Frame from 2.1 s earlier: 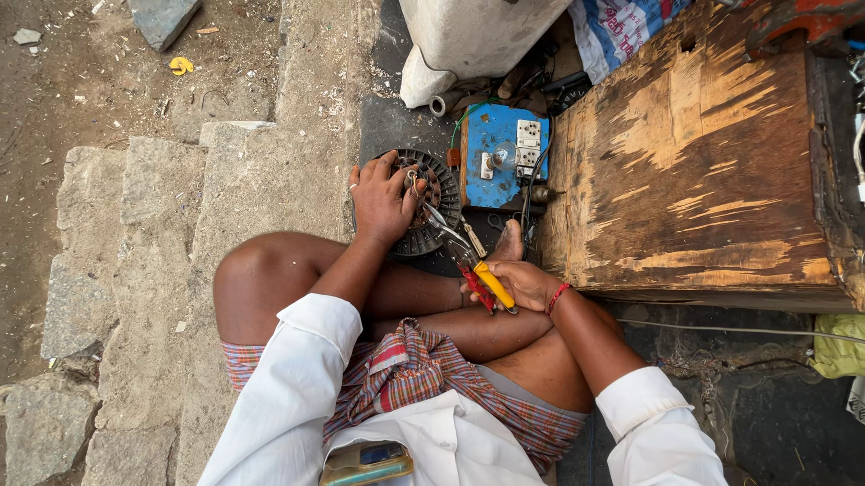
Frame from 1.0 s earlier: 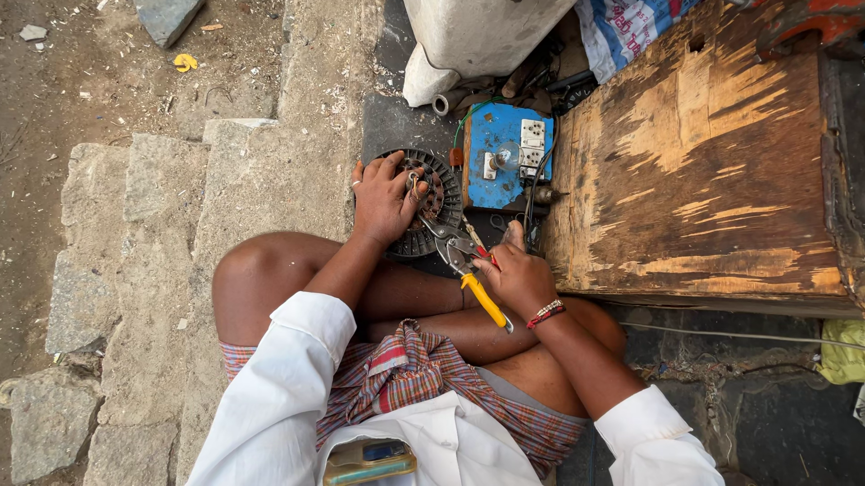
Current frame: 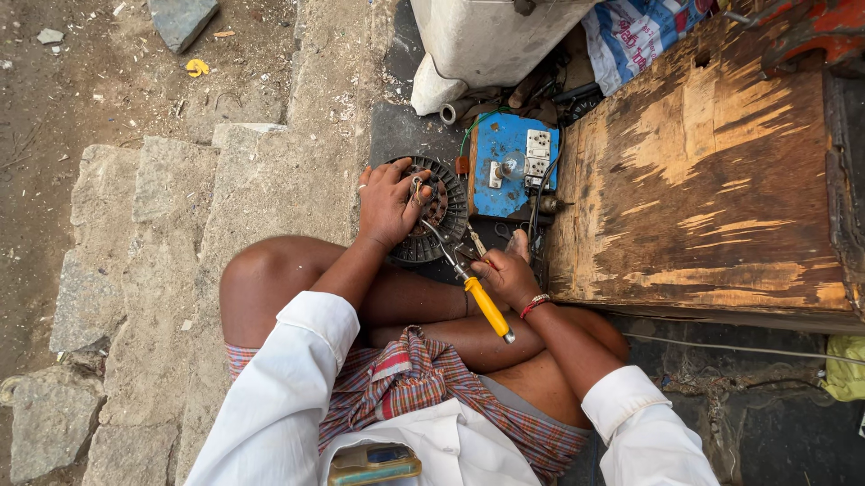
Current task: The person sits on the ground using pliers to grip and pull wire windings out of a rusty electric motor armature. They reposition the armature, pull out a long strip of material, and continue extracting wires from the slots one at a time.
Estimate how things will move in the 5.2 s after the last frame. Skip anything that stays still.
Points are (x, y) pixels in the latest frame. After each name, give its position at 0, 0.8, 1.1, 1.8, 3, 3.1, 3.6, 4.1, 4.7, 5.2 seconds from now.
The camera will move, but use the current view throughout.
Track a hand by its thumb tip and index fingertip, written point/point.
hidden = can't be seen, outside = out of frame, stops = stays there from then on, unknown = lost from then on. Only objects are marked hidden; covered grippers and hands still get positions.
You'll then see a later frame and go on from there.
red and yellow handled snips: (466, 273) (461, 273) (468, 269) (480, 253) (482, 258) (485, 258) (495, 255) (498, 255) (488, 261) (501, 246)
right hand: (470, 262)/(482, 267) (469, 264)/(492, 264) (467, 260)/(474, 271) (460, 258)/(461, 277) (473, 290)/(494, 266) (475, 290)/(502, 270) (490, 278)/(517, 260) (504, 274)/(514, 262) (492, 293)/(493, 281) (519, 256)/(521, 247)

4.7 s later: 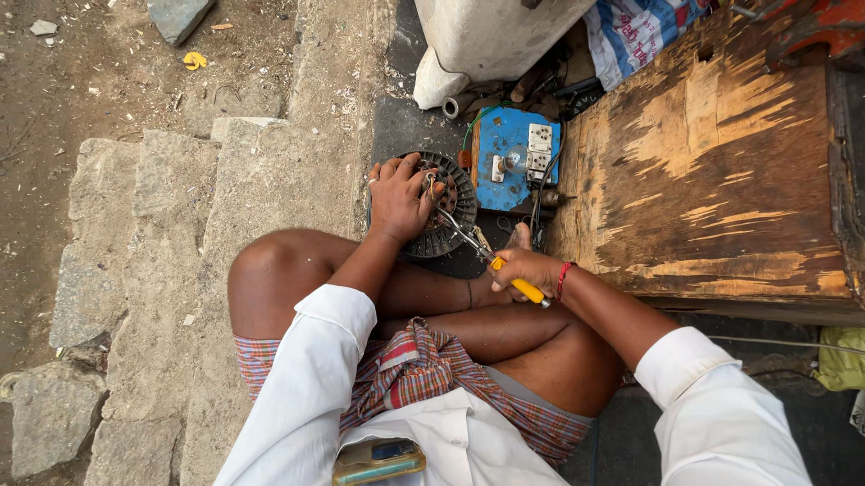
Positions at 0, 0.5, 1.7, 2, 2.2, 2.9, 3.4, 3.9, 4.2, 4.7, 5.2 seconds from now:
red and yellow handled snips: (489, 255) (502, 240) (506, 237) (503, 248) (505, 240) (493, 266) (480, 277) (509, 232) (489, 271) (478, 275) (487, 273)
right hand: (493, 286)/(494, 275) (520, 250)/(522, 240) (524, 242)/(528, 236) (515, 261)/(522, 248) (521, 253)/(523, 240) (482, 288)/(495, 290) (467, 300)/(479, 305) (530, 230)/(534, 229) (473, 287)/(490, 287) (465, 290)/(477, 300) (477, 288)/(494, 286)

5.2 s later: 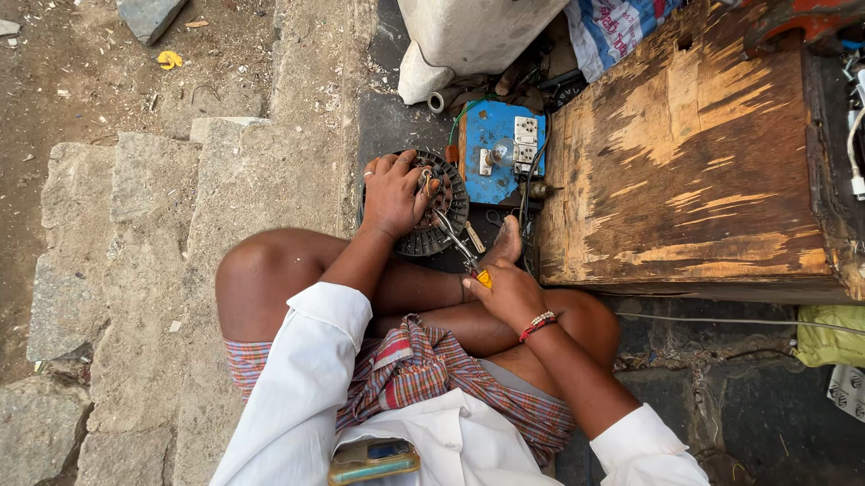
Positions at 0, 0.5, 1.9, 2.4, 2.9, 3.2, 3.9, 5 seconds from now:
left hand: (442, 175)/(432, 161) (444, 174)/(433, 162) (473, 289)/(479, 275) (474, 287)/(479, 271) (414, 182)/(417, 132) (420, 187)/(430, 151) stops
right hand: (467, 283)/(484, 280) (472, 286)/(488, 282) (465, 282)/(470, 282) (466, 291)/(467, 292) (465, 286)/(475, 296) (471, 287)/(483, 296) (483, 271)/(501, 269) (469, 271)/(488, 275)

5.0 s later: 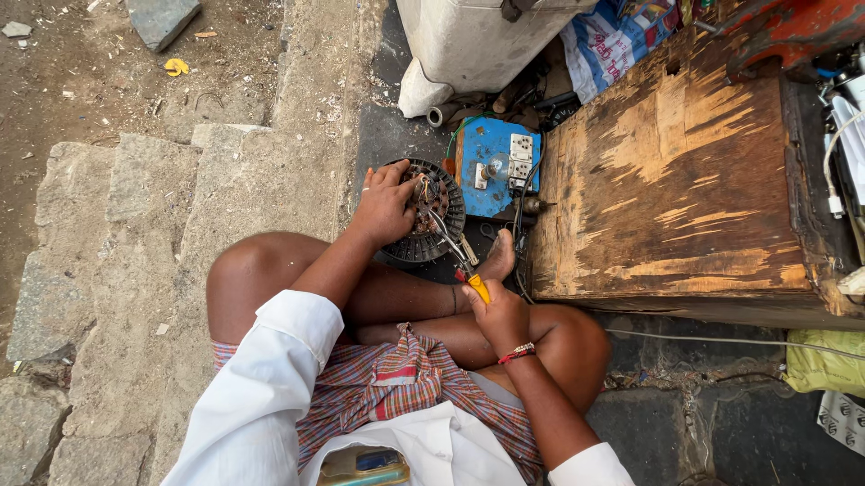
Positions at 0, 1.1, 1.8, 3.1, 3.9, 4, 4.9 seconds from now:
red and yellow handled snips: (466, 269) (477, 263) (468, 267) (504, 245) (454, 269) (452, 265) (500, 274)
rusty motor armature: (416, 197) (419, 198) (420, 198) (426, 197) (417, 196) (418, 198) (417, 221)
left hand: (418, 203)/(429, 162) (418, 203)/(430, 163) (418, 203)/(433, 162) (426, 198)/(436, 158) (423, 195)/(426, 157) (425, 205)/(432, 166) (446, 265)/(437, 241)
right hand: (463, 285)/(482, 289) (477, 280)/(498, 280) (467, 290)/(464, 284) (518, 256)/(535, 250) (445, 280)/(447, 297) (447, 260)/(437, 277) (490, 295)/(480, 296)

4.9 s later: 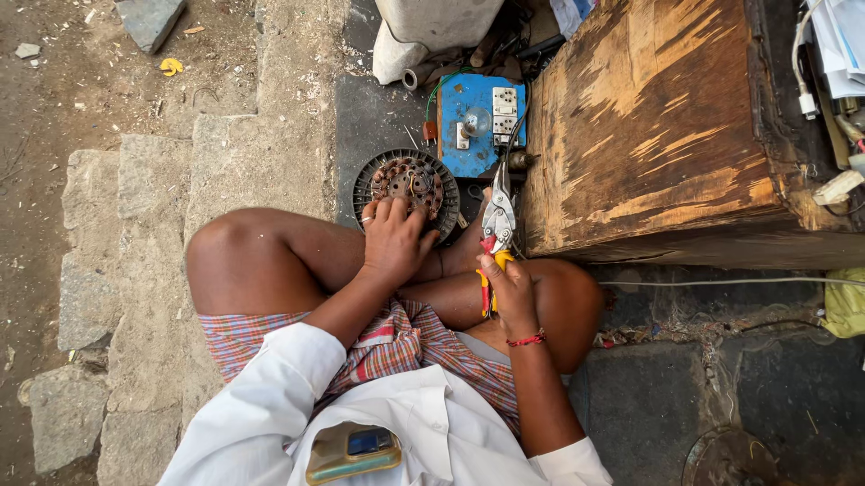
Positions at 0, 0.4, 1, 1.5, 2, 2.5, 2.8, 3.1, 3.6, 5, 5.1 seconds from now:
red and yellow handled snips: (496, 236) (479, 239) (495, 246) (500, 244) (484, 249) (436, 279) (432, 278) (435, 277) (442, 280) (435, 272) (427, 272)
rusty motor armature: (407, 190) (401, 189) (407, 188) (409, 188) (383, 179) (386, 173) (387, 171) (386, 170) (389, 173) (392, 163) (392, 163)
left hand: (436, 231)/(424, 208) (425, 217)/(418, 210) (429, 215)/(426, 205) (434, 176)/(419, 149) (356, 146)/(389, 140) (353, 158)/(387, 134) (352, 154)/(383, 134) (350, 151)/(379, 135) (352, 152)/(379, 140) (362, 147)/(383, 135) (364, 144)/(385, 134)
right hand: (487, 258)/(478, 260) (470, 261)/(469, 272) (488, 270)/(480, 269) (495, 267)/(494, 274) (479, 278)/(481, 288) (438, 308)/(438, 312) (431, 305)/(438, 309) (433, 307)/(445, 316) (437, 320)/(433, 314) (435, 304)/(435, 301) (426, 300)/(426, 301)

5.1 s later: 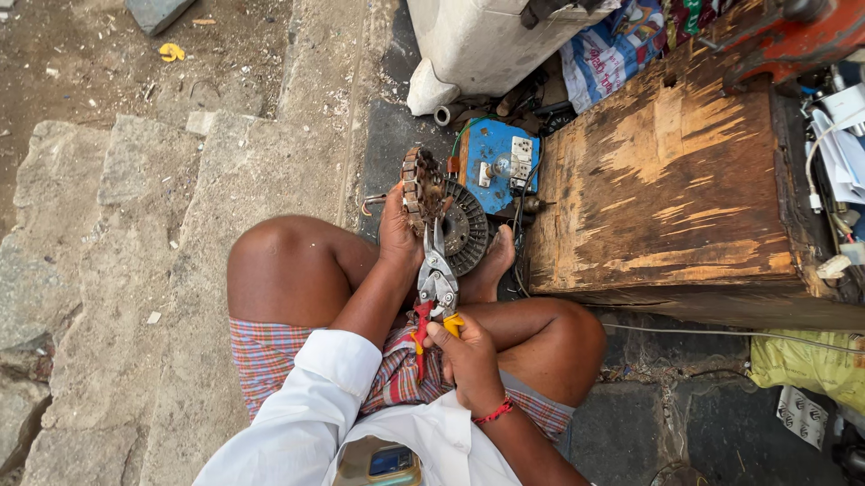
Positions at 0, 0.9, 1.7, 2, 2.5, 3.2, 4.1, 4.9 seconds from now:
red and yellow handled snips: (437, 298) (462, 301) (431, 303) (445, 305) (467, 305) (478, 304) (484, 297) (464, 285)
rusty motor armature: (422, 190) (461, 220) (427, 217) (425, 219) (450, 206) (462, 209) (467, 209) (464, 200)
left hand: (399, 169)/(419, 163) (454, 196)/(465, 199) (450, 193)/(415, 204) (437, 199)/(420, 194) (443, 195)/(439, 185) (460, 201)/(453, 193) (468, 204)/(456, 196) (463, 190)/(452, 184)
right hand: (434, 326)/(432, 327) (456, 315)/(453, 320) (422, 318)/(419, 318) (438, 320)/(436, 323) (460, 319)/(464, 319) (470, 318)/(486, 313) (476, 308)/(492, 310) (457, 292)/(458, 292)

